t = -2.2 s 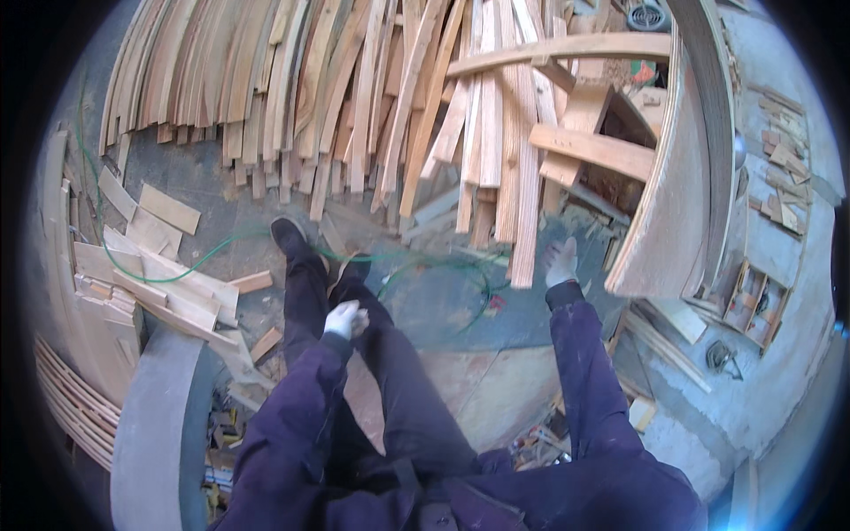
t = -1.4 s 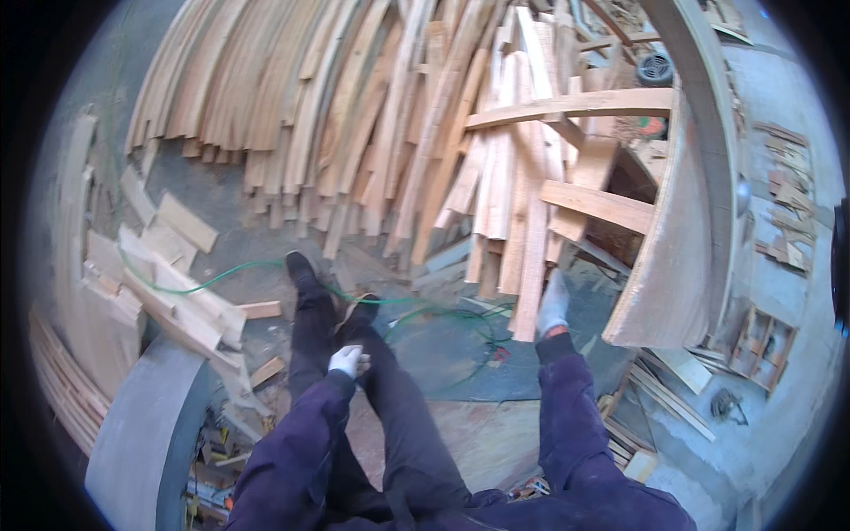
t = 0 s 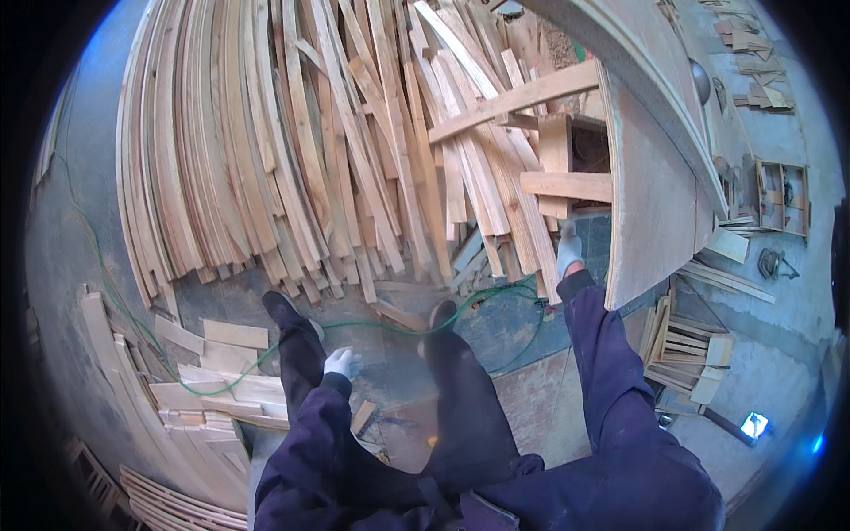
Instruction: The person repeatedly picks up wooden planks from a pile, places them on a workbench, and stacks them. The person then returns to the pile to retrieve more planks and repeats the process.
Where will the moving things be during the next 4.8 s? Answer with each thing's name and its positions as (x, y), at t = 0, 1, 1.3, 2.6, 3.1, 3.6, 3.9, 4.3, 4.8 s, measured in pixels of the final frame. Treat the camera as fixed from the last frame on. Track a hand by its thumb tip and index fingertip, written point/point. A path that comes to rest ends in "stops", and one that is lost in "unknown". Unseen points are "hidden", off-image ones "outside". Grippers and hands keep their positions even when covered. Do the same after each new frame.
pale curved wooden plank: hidden hidden hidden hidden hidden (533, 224) (524, 221) (516, 321) (548, 269)
narrow wooden plank: hidden hidden hidden hidden (524, 258) (528, 258) (526, 253) (534, 257) (542, 262)
left hand: (349, 350)/(352, 346) (354, 341)/(358, 339) (353, 338)/(358, 335) (548, 242)/(551, 235) (539, 226)/(532, 222) (538, 224)/(535, 219) (540, 223)/(533, 216) (562, 320)/(557, 313) (546, 330)/(537, 328)
right hand: (566, 220)/(560, 232) (543, 217)/(550, 214) (534, 218)/(543, 208) (559, 317)/(563, 309) (522, 229)/(520, 222) (526, 265)/(524, 254) (515, 269)/(514, 251) (555, 414)/(549, 405) (545, 352)/(543, 339)

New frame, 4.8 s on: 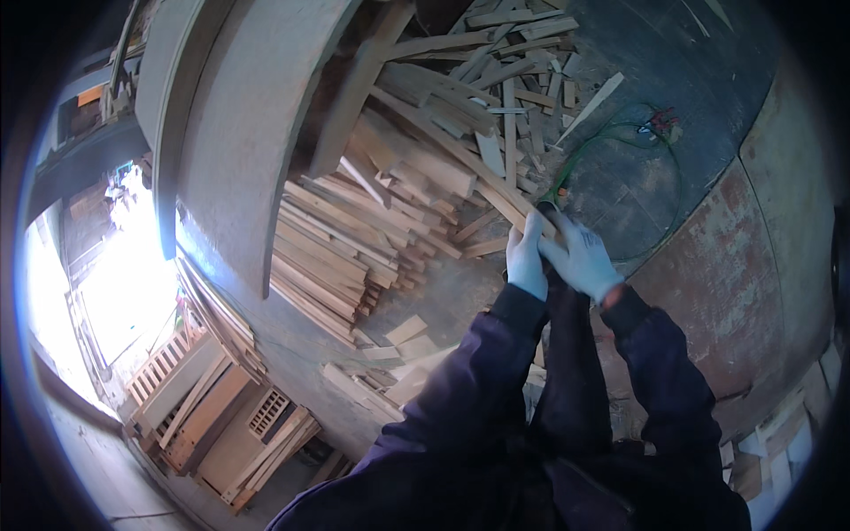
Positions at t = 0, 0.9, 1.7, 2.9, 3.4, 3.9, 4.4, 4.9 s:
pale curved wooden plank: (458, 153) (567, 156) (552, 188) (595, 199) (614, 179) (621, 163) (630, 204) (741, 192)
rough reddish curved wooden plank: hidden hidden hidden (402, 127) (534, 189) (556, 168) (620, 200) (739, 207)
narrow wooden plank: (438, 157) (501, 162) (350, 139) hidden hidden hidden hidden hidden
left hand: (531, 214)/(536, 211) (607, 253)/(594, 255) (368, 148)/(356, 158) (404, 121)/(398, 121) (662, 277)/(646, 278) (706, 277)/(669, 280) (699, 289)/(701, 290) (726, 226)/(749, 194)
right hand: (544, 245)/(558, 218) (716, 230)/(705, 248) (705, 260)/(698, 272) (702, 290)/(698, 302) (700, 262)/(692, 269) (683, 267)/(688, 244) (719, 296)/(725, 263) (823, 263)/(821, 231)

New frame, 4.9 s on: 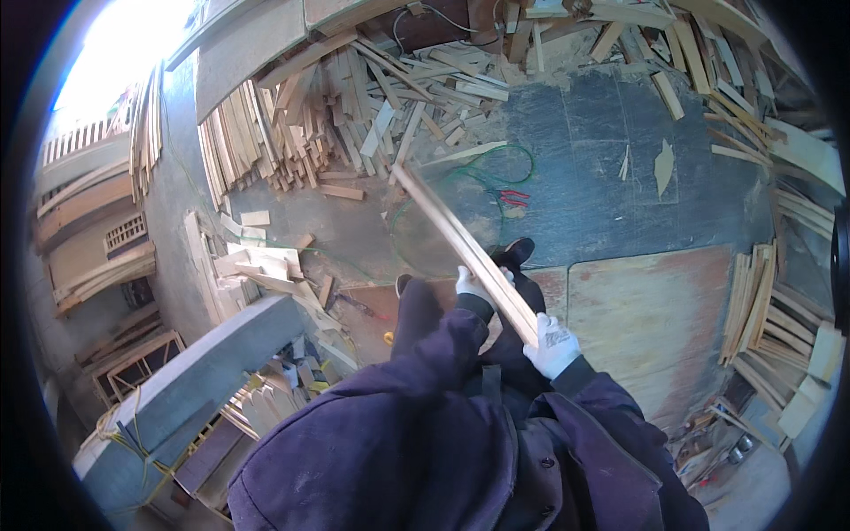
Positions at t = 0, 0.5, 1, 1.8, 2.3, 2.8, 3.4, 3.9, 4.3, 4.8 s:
pale curved wooden plank: (471, 246) (447, 216) outside outside outside outside outside outside outside outside
rough reddish curved wooden plank: (462, 252) (442, 230) outside outside outside outside outside outside outside outside
left hand: (456, 265)/(497, 262) (493, 224)/(519, 218) outside unknown
right hand: (527, 347)/(542, 325) (619, 277)/(614, 244) (693, 43)/(690, 29) unknown

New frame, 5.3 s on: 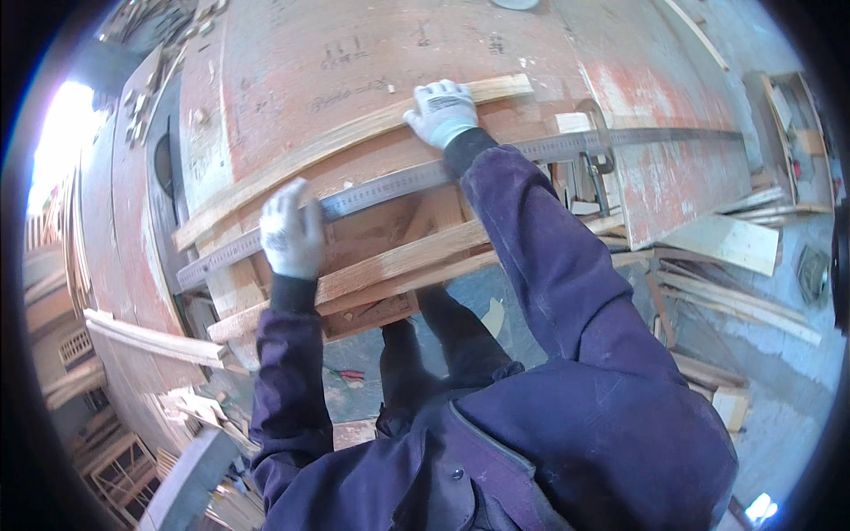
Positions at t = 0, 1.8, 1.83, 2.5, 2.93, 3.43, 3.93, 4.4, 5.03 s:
pale curved wooden plank: (343, 137) (324, 156) (322, 147) (311, 94) (312, 113) (331, 137) (333, 116) (256, 177) (216, 310)
pair of long curved wooden planks: (153, 339) (153, 339) (153, 339) (153, 339) (153, 339) (138, 346) (159, 342) (168, 403) (147, 342)
sliding saw table with metal ruler fence: (412, 181) (354, 159) (352, 150) (338, 96) (339, 117) (324, 157) stops
left hand: (313, 202)/(307, 188) (311, 151)/(306, 161) (308, 141)/(303, 152) (296, 85)/(291, 99) (303, 103)/(301, 114) (179, 303)/(163, 321) (185, 333)/(174, 349) (188, 417)/(177, 403) (191, 314)/(190, 293)
right hand: (406, 109)/(419, 93) (478, 108)/(473, 100) (474, 98)/(470, 90) (457, 46)/(455, 43) (458, 63)/(463, 62) (470, 83)/(474, 82) (474, 48)/(497, 66) (323, 152)/(347, 155) (211, 306)/(225, 286)

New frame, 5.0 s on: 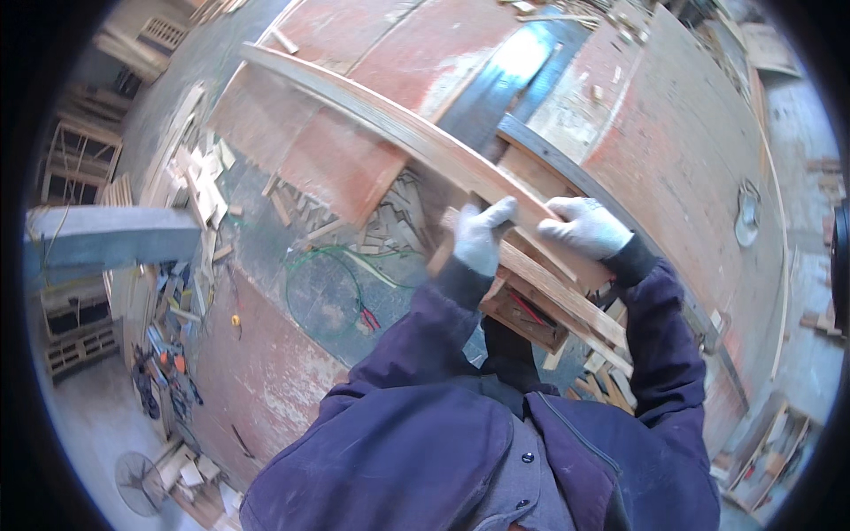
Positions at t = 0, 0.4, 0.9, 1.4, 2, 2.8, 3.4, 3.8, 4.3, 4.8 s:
pair of long curved wooden planks: (432, 146) (576, 131) (633, 204) (654, 237) (608, 199) (591, 184) (639, 226) (633, 210) (637, 169) (632, 215)
sliding saw table with metal ruler fence: (624, 219) (624, 219) (624, 219) (624, 219) (624, 219) (624, 219) (624, 219) (631, 240) (636, 200) (622, 245)
left hand: (513, 202)/(509, 181) (641, 215)/(648, 194) (595, 186)/(597, 167) (624, 214)/(622, 199) (557, 161)/(555, 147) (379, 66)/(379, 64) (587, 169)/(587, 158) (611, 188)/(606, 177) (629, 156)/(619, 149) (613, 191)/(608, 184)
right hand: (545, 227)/(554, 226) (688, 238)/(694, 224) (667, 253)/(674, 248) (684, 270)/(684, 268) (685, 281)/(686, 276) (687, 285)/(687, 278) (683, 274)/(687, 268) (689, 278)/(691, 271) (701, 249)/(701, 243) (683, 274)/(684, 274)

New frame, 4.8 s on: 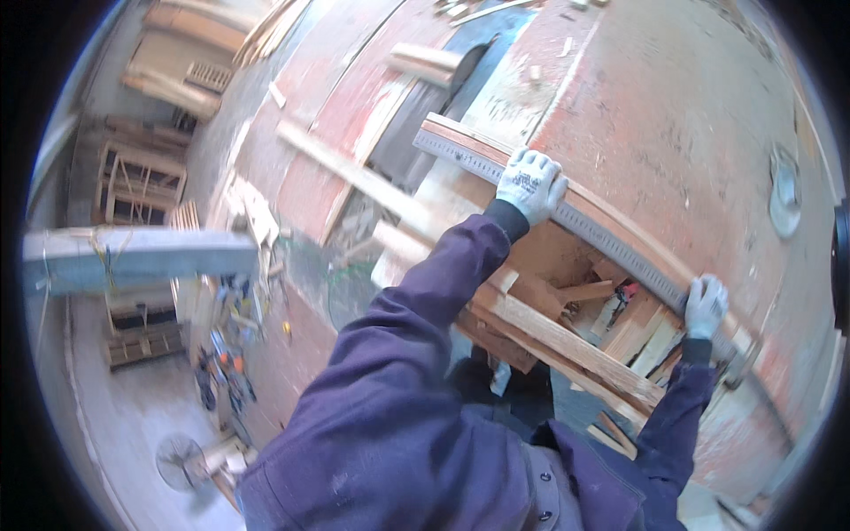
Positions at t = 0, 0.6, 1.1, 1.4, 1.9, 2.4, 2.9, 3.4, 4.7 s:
rough reddish curved wooden plank: (518, 315) (518, 315) (518, 315) (518, 315) (518, 315) (518, 315) (511, 321) (459, 309) (403, 246)
pair of long curved wooden planks: (591, 206) (570, 193) (482, 173) (400, 199) (388, 197) (402, 210) (410, 221) (410, 221) (372, 158)
left hand: (563, 180)/(558, 173) (502, 343)/(508, 344) (523, 322)/(529, 332) (484, 298)/(496, 305) (501, 308)/(513, 308) (502, 302)/(515, 310) (465, 339)/(476, 346) (402, 278)/(418, 283) (390, 271)/(404, 262)
right hand: (699, 278)/(703, 279) (702, 267)/(705, 285) (658, 268)/(657, 293) (467, 248)/(492, 232) (462, 252)/(475, 223) (540, 273)/(541, 263) (534, 336)/(533, 331) (463, 343)/(468, 347) (456, 219)/(472, 203)

